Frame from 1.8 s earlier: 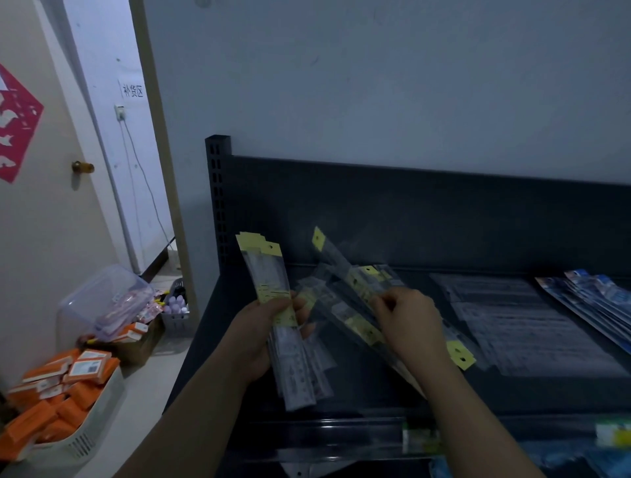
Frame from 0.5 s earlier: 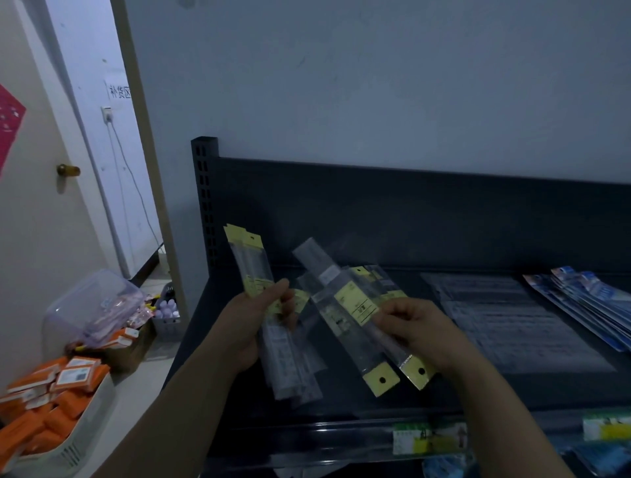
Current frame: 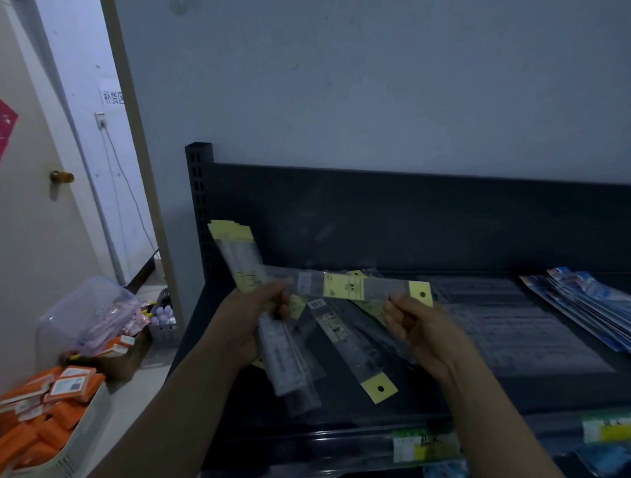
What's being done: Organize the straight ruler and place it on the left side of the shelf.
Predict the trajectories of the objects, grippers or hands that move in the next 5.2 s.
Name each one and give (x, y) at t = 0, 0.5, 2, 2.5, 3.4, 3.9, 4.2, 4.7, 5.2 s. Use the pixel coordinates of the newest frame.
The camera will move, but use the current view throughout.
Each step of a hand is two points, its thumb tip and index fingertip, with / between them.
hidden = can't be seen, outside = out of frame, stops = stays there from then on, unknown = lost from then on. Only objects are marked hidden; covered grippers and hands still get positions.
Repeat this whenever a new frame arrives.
bundle of yellow-tagged rulers: (260, 309) (297, 339) (282, 354) (303, 348) (357, 331) (338, 328) (339, 331) (331, 313) (348, 325)
yellow-tagged ruler: (345, 286) (311, 333) hidden hidden hidden hidden hidden hidden hidden
yellow-tagged ruler: (347, 345) (347, 345) (354, 319) (322, 320) hidden hidden hidden hidden hidden
yellow-tagged ruler: hidden hidden hidden (394, 317) (362, 310) (343, 319) hidden hidden hidden
yellow-tagged ruler: hidden hidden hidden hidden hidden (407, 314) (410, 310) (405, 301) (408, 310)
left hand: (292, 283)/(288, 282) (330, 319)/(338, 323) (315, 317)/(326, 330) (319, 329)/(335, 314) (383, 305)/(393, 307) (359, 301)/(358, 301) (352, 305)/(370, 302) (346, 282)/(344, 284) (371, 279)/(379, 298)
right hand: (388, 297)/(387, 295) (343, 293)/(341, 290) (381, 297)/(388, 295) (395, 339)/(407, 329) (396, 292)/(388, 283) (411, 326)/(432, 325) (415, 324)/(415, 315) (442, 315)/(429, 302) (447, 276)/(450, 273)

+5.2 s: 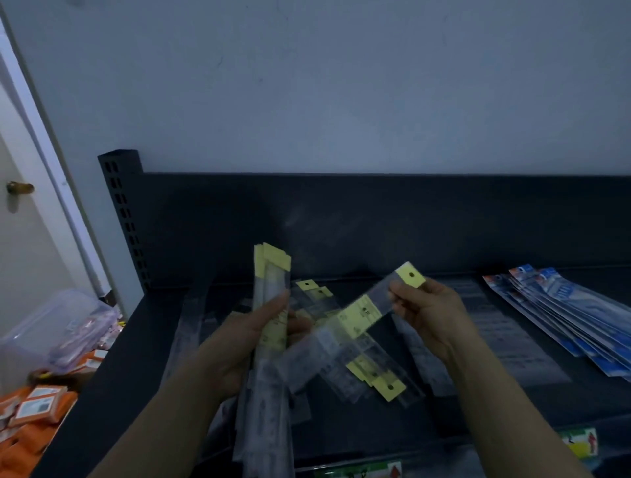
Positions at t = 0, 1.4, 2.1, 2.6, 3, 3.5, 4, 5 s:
bundle of yellow-tagged rulers: (268, 353) (290, 339) (251, 354) (230, 365) (235, 376) (234, 370) (225, 367) (245, 369)
yellow-tagged ruler: hidden hidden (338, 339) (321, 321) (296, 338) (235, 343) hidden hidden
yellow-tagged ruler: hidden hidden hidden (300, 354) (300, 354) (306, 339) (328, 298) (229, 350)
yellow-tagged ruler: hidden hidden hidden (335, 375) (335, 375) (335, 375) (335, 375) (347, 355)
left hand: (295, 299)/(308, 318) (312, 309)/(314, 306) (262, 318)/(266, 315) (233, 281)/(268, 307) (272, 326)/(283, 340) (256, 337)/(273, 328) (248, 325)/(260, 321) (267, 344)/(283, 330)
right hand: (391, 286)/(395, 283) (341, 339)/(339, 347) (346, 362)/(358, 355) (369, 341)/(359, 330) (342, 319)/(345, 299) (325, 368)/(349, 345) (384, 299)/(382, 301) (351, 353)/(360, 355)

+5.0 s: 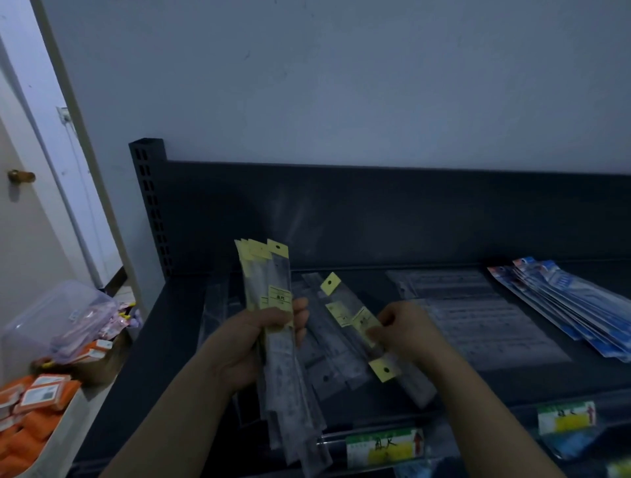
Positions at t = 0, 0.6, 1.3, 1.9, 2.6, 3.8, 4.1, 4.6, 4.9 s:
bundle of yellow-tagged rulers: (278, 345) (289, 324) (240, 343) (333, 327) (259, 277) (238, 328) (240, 315) (248, 306) (257, 290)
yellow-tagged ruler: (373, 333) (295, 324) hidden hidden hidden hidden hidden hidden hidden
yellow-tagged ruler: hidden hidden (343, 327) (395, 335) (388, 329) stops
yellow-tagged ruler: hidden hidden (274, 323) (352, 319) hidden hidden hidden hidden hidden
left hand: (299, 322)/(312, 310) (297, 293)/(305, 292) (252, 307)/(255, 309) (342, 296)/(346, 294) (262, 249)/(272, 240) (189, 346)/(196, 325) (189, 325)/(185, 289) (199, 310)/(194, 292) (212, 289)/(206, 274)
right hand: (371, 334)/(379, 337) (322, 314)/(324, 322) (333, 306)/(325, 308) (392, 303)/(397, 307) (267, 297)/(265, 303) (285, 334)/(304, 265) (297, 326)/(294, 301) (293, 311)/(291, 298) (298, 294)/(296, 284)

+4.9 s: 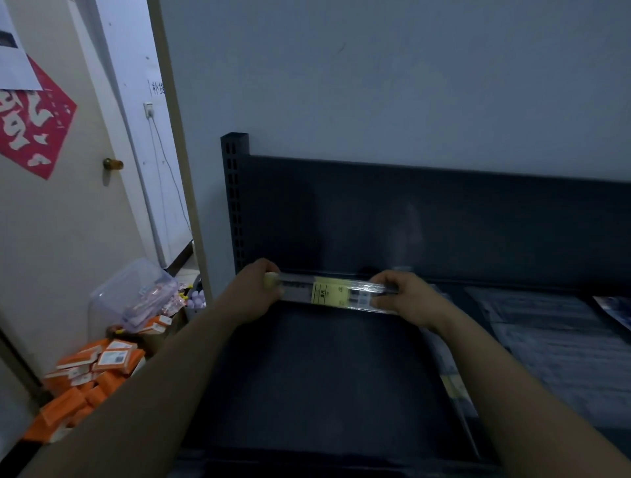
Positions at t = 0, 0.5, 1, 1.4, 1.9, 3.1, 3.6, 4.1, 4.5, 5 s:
bundle of yellow-tagged rulers: (330, 293) (328, 280) (327, 293) (329, 308) (326, 318) stops
bunch of clear-sleeved rulers: hidden hidden hidden hidden hidden (452, 314) (419, 297) (414, 312) (442, 305) (393, 311)
clear-sleeved ruler: hidden hidden hidden hidden hidden hidden (474, 350) (493, 312) (501, 286) hidden
left hand: (284, 287)/(279, 271) (290, 274)/(287, 257) (310, 299)/(304, 270) (308, 328)/(300, 295) (305, 345)/(296, 312) (440, 337)/(442, 346) (415, 315)/(424, 316) (434, 341)/(429, 324) (455, 328)/(456, 320) (373, 287)/(414, 316)
right hand: (371, 302)/(368, 291) (367, 283)/(362, 268) (352, 304)/(358, 271) (356, 334)/(362, 295) (378, 344)/(386, 301) (473, 338)/(485, 348) (463, 341)/(482, 336) (493, 316)/(497, 325) (523, 313)/(507, 304) (476, 318)/(457, 294)

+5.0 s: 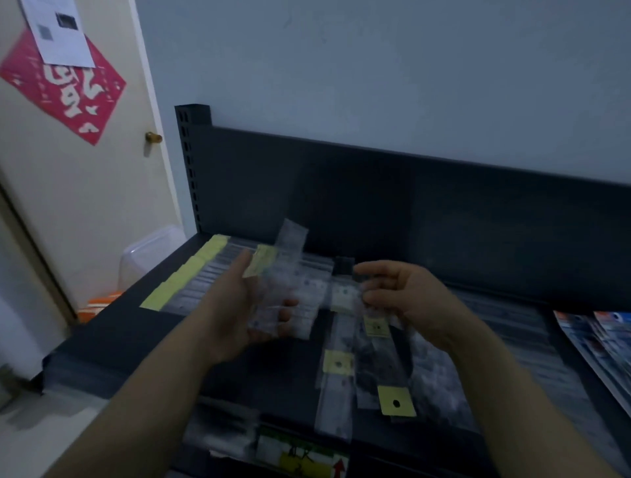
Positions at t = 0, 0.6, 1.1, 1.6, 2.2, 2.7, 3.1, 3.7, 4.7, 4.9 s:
yellow-tagged ruler: (381, 350) (381, 350) (381, 350) (381, 350) (381, 350) (381, 350) (395, 324) (388, 331) stops
bunch of clear-sleeved rulers: (278, 278) (270, 273) (287, 290) (281, 287) (278, 269) (284, 282) (282, 281) (300, 271) (275, 268) (278, 266)
clear-sleeved ruler: hidden hidden hidden (358, 331) (287, 265) (295, 279) (292, 278) hidden hidden hidden
clear-sleeved ruler: hidden hidden hidden hidden hidden (359, 330) (355, 336) (339, 288) hidden hidden
left hand: (259, 252)/(302, 287) (271, 270)/(285, 281) (293, 284)/(307, 299) (289, 281)/(301, 295) (279, 278)/(296, 277) (286, 293)/(301, 292) (286, 292)/(298, 293) (306, 287)/(321, 284) (271, 269)/(293, 283) (275, 255)/(301, 279)
right hand: (364, 300)/(353, 274) (355, 283)/(367, 279) (332, 334)/(356, 361) (365, 315)/(363, 346) (349, 348)/(367, 357) (355, 352)/(380, 351) (342, 359)/(363, 367) (346, 314)/(341, 314) (348, 349)/(371, 362) (346, 353)/(368, 372)

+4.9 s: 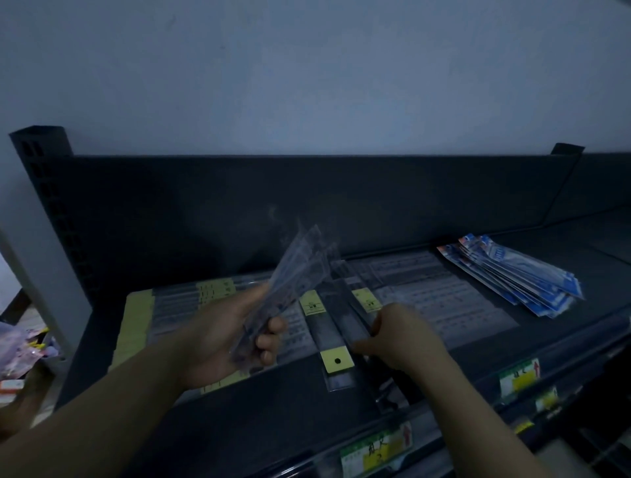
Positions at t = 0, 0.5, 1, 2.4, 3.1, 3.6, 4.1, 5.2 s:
yellow-tagged ruler: (373, 309) (373, 309) (373, 309) (373, 309) (346, 319) (345, 317) (346, 311) (344, 331)
bunch of clear-sleeved rulers: (279, 296) (270, 289) (315, 272) (240, 309) (259, 336) (262, 338) (262, 340) (265, 364)
clear-sleeved ruler: (353, 325) (355, 292) (306, 271) hidden hidden hidden hidden hidden
clear-sleeved ruler: hidden hidden hidden hidden hidden hidden (364, 371) (308, 354)
left hand: (277, 286)/(304, 298) (278, 308)/(300, 297) (329, 291)/(355, 287) (267, 323)/(284, 320) (265, 323)/(279, 319) (267, 326)/(281, 320) (269, 326)/(281, 320) (292, 337)/(310, 349)
right hand: (352, 345)/(384, 349) (370, 309)/(374, 324) (339, 310)/(331, 316) (273, 366)/(267, 361) (367, 353)/(385, 354) (361, 360)/(377, 364) (358, 336)/(371, 327) (347, 317)/(342, 314)

